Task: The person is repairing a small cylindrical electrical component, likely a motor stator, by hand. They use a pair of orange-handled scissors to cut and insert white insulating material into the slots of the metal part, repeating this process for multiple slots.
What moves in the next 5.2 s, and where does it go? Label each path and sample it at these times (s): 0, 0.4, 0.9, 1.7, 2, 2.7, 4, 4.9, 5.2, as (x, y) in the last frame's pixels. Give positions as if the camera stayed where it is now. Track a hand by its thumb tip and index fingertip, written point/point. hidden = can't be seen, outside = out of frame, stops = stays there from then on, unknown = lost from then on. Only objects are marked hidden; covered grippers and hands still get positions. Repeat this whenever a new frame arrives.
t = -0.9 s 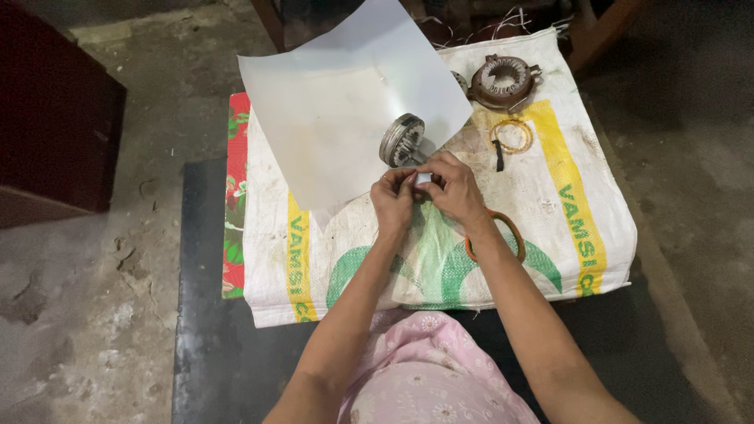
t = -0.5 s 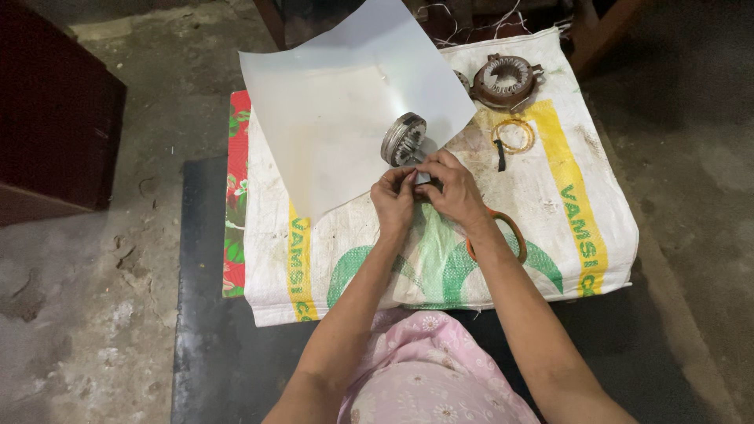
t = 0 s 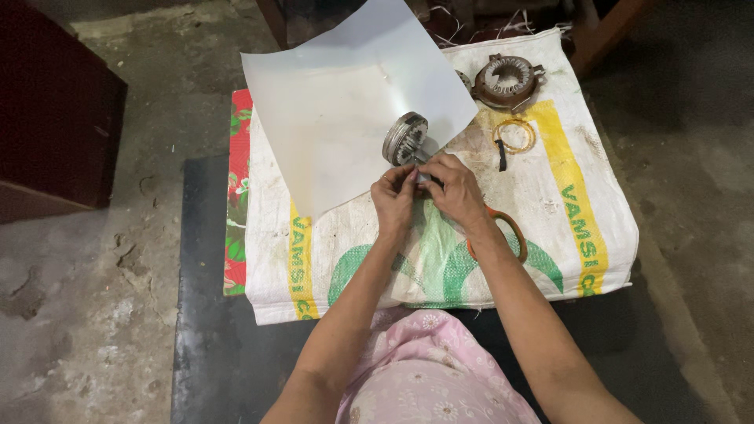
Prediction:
left hand: (415, 172)/(416, 167) (417, 179)/(416, 169) (415, 177)/(416, 171) (418, 177)/(419, 174) (412, 174)/(413, 174) (412, 176)/(414, 177) (380, 136)/(390, 155) stops
right hand: (424, 183)/(423, 167) (427, 183)/(422, 169) (427, 183)/(422, 171) (428, 182)/(427, 175) (416, 192)/(423, 177) (420, 187)/(422, 181) (428, 158)/(428, 155) stops

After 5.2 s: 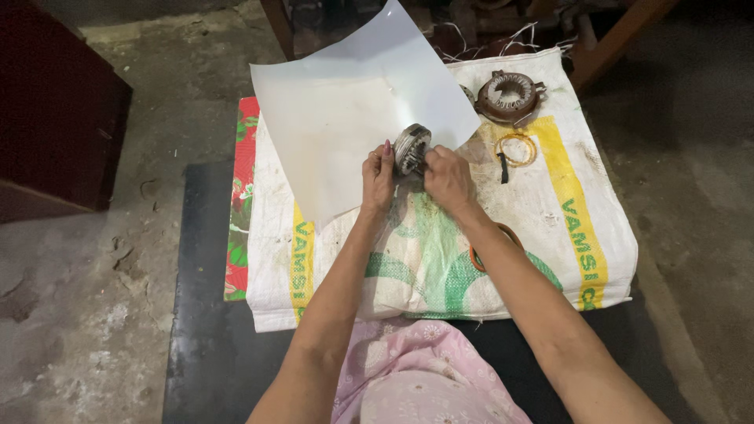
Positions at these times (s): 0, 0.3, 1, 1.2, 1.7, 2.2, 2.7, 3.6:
right hand: (432, 167)/(431, 168) (433, 163)/(431, 169) (431, 170)/(434, 166) (430, 171)/(435, 167) (436, 168)/(432, 167) (436, 173)/(430, 170) (433, 172)/(437, 167) (427, 190)/(442, 156)

